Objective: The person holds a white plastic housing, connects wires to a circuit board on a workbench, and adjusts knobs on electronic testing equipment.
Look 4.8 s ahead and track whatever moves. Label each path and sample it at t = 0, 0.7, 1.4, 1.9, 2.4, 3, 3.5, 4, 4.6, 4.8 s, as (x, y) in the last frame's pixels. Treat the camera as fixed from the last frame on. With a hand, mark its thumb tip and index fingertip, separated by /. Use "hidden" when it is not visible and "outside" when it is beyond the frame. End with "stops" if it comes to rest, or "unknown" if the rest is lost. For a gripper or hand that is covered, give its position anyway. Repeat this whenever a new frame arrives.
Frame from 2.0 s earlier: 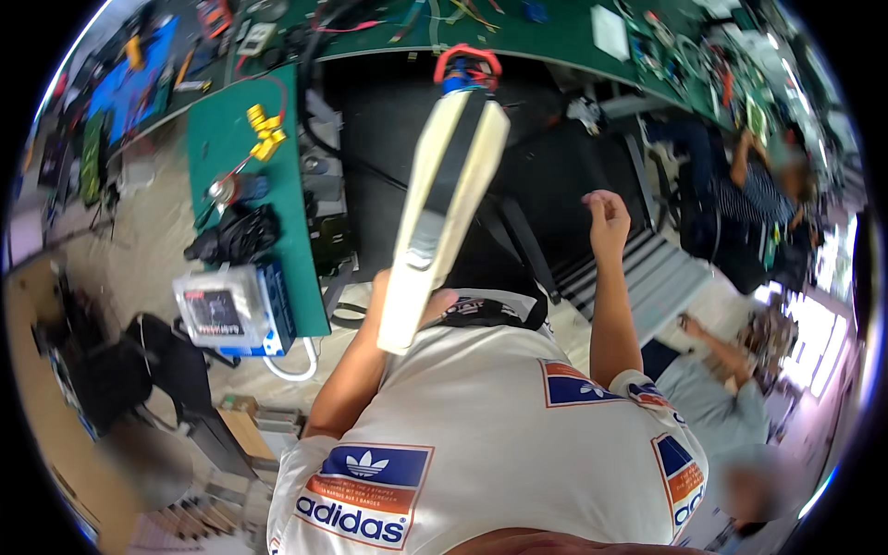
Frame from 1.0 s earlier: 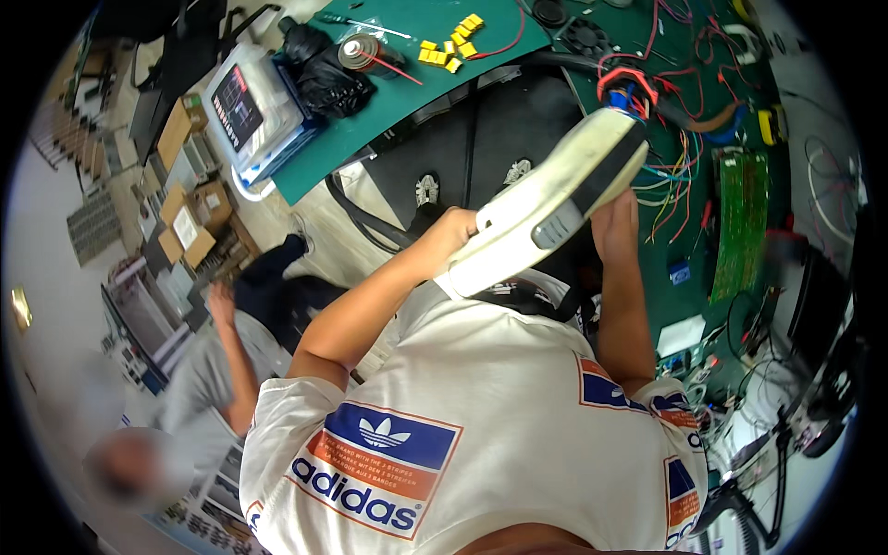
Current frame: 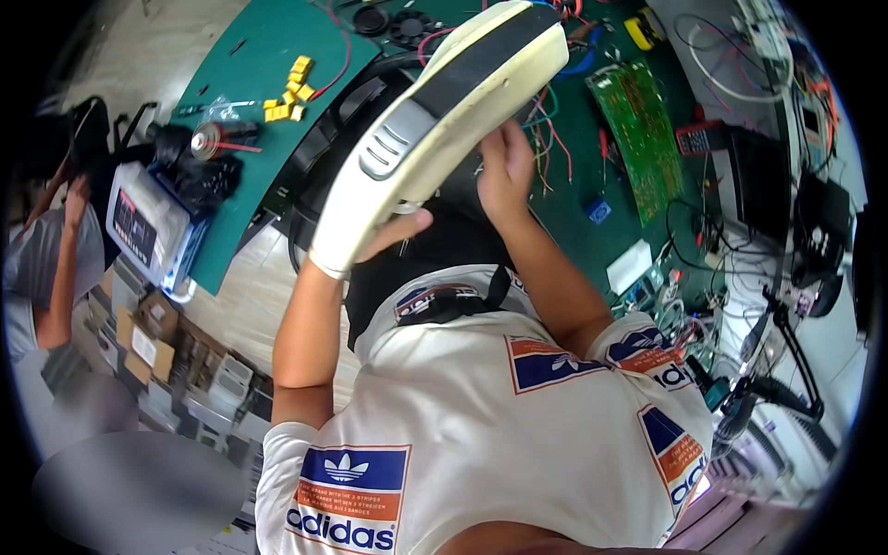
white plastic charging gun housing: (441, 118) (400, 49) (328, 46) (298, 10) outside outside outside outside outside outside
thick black cable with colored wire ends: hidden (503, 69) (518, 53) (536, 19) (539, 35) (537, 48) (565, 35) stops
left hand: (430, 216)/(417, 152) (392, 153)/(377, 142) (321, 200)/(310, 152) (334, 198)/(303, 124) unknown
right hand: (488, 128)/(477, 129) (502, 67)/(485, 76) (530, 44)/(522, 56) (548, 11)/(545, 18) (530, 34)/(526, 41) (508, 61)/(498, 69) (511, 86)/(503, 88) (554, 152)/(549, 148) (517, 133)/(512, 132) (523, 108)/(519, 106)

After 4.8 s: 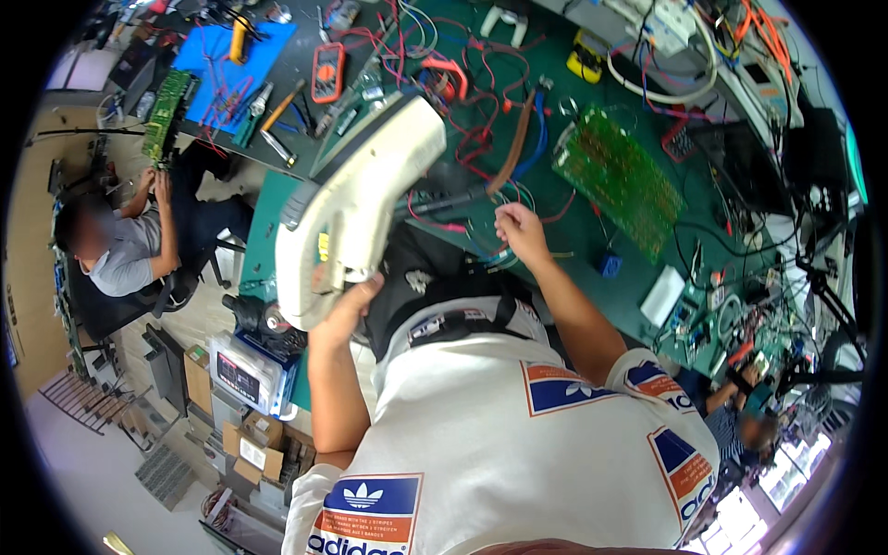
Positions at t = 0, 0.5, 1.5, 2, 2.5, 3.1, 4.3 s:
white plastic charging gun housing: (358, 197) (392, 193) (428, 168) (424, 163) (418, 166) (395, 182) (303, 190)
left hand: (377, 280)/(366, 269) (404, 276)/(387, 244) (426, 245)/(419, 220) (426, 243)/(415, 217) (425, 244)/(410, 210) (403, 273)/(382, 231) (331, 274)/(321, 262)
right hand: (499, 216)/(496, 215) (477, 194)/(480, 213) (393, 141)/(371, 193) (387, 143)/(366, 198) (376, 155)/(353, 210) (366, 289)/(343, 265) outside

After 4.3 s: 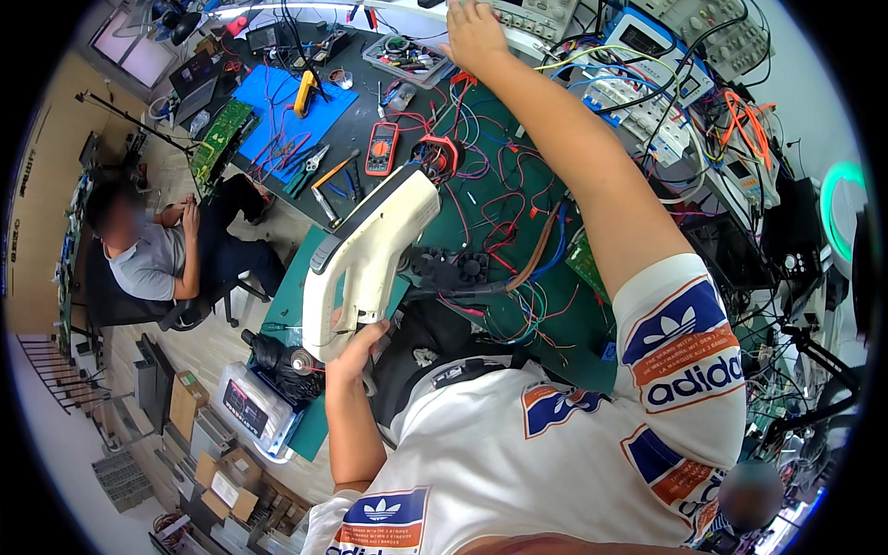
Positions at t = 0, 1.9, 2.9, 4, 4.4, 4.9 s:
white plastic charging gun housing: (372, 250) (359, 251) (407, 272) (411, 281) stops
left hand: (384, 324)/(375, 313) (379, 326)/(371, 316) (411, 346)/(403, 334) (413, 353)/(404, 337) (414, 357)/(401, 323) (416, 357)/(403, 324)
right hand: (444, 43)/(457, 12) (516, 344)/(518, 344) (520, 336)/(519, 337) outside stops

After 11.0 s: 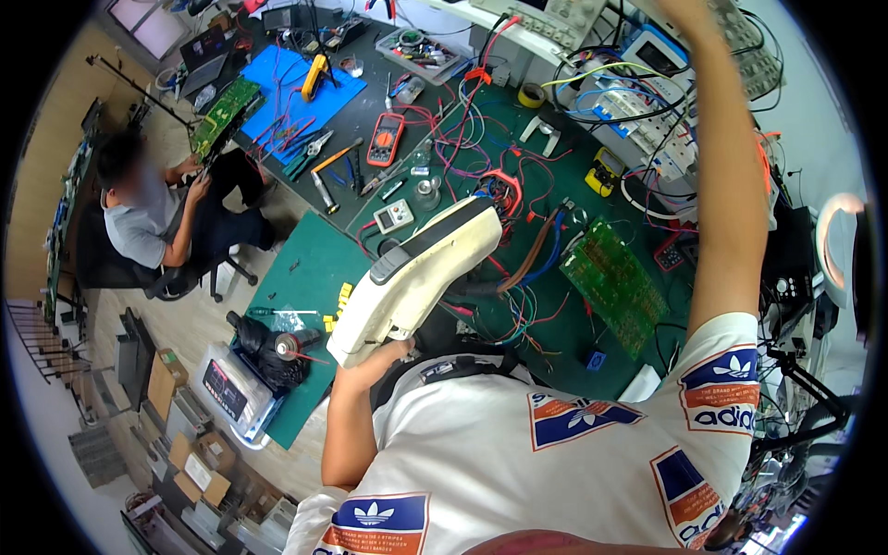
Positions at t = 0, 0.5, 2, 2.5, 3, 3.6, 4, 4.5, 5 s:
right hand: outside outside (586, 19)/(575, 15) stops

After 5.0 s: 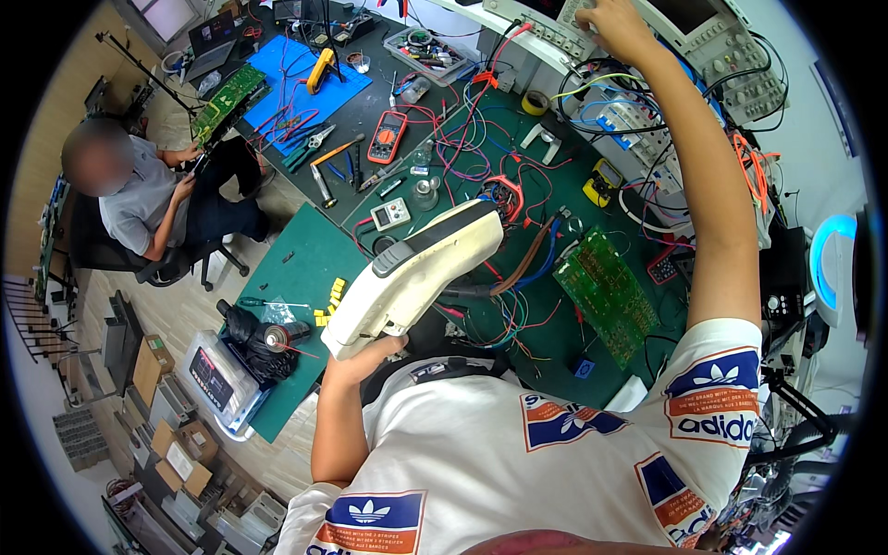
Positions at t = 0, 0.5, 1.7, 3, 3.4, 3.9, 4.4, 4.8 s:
white plastic charging gun housing: (413, 269) (414, 270) (416, 270) (433, 273) (426, 269) stops

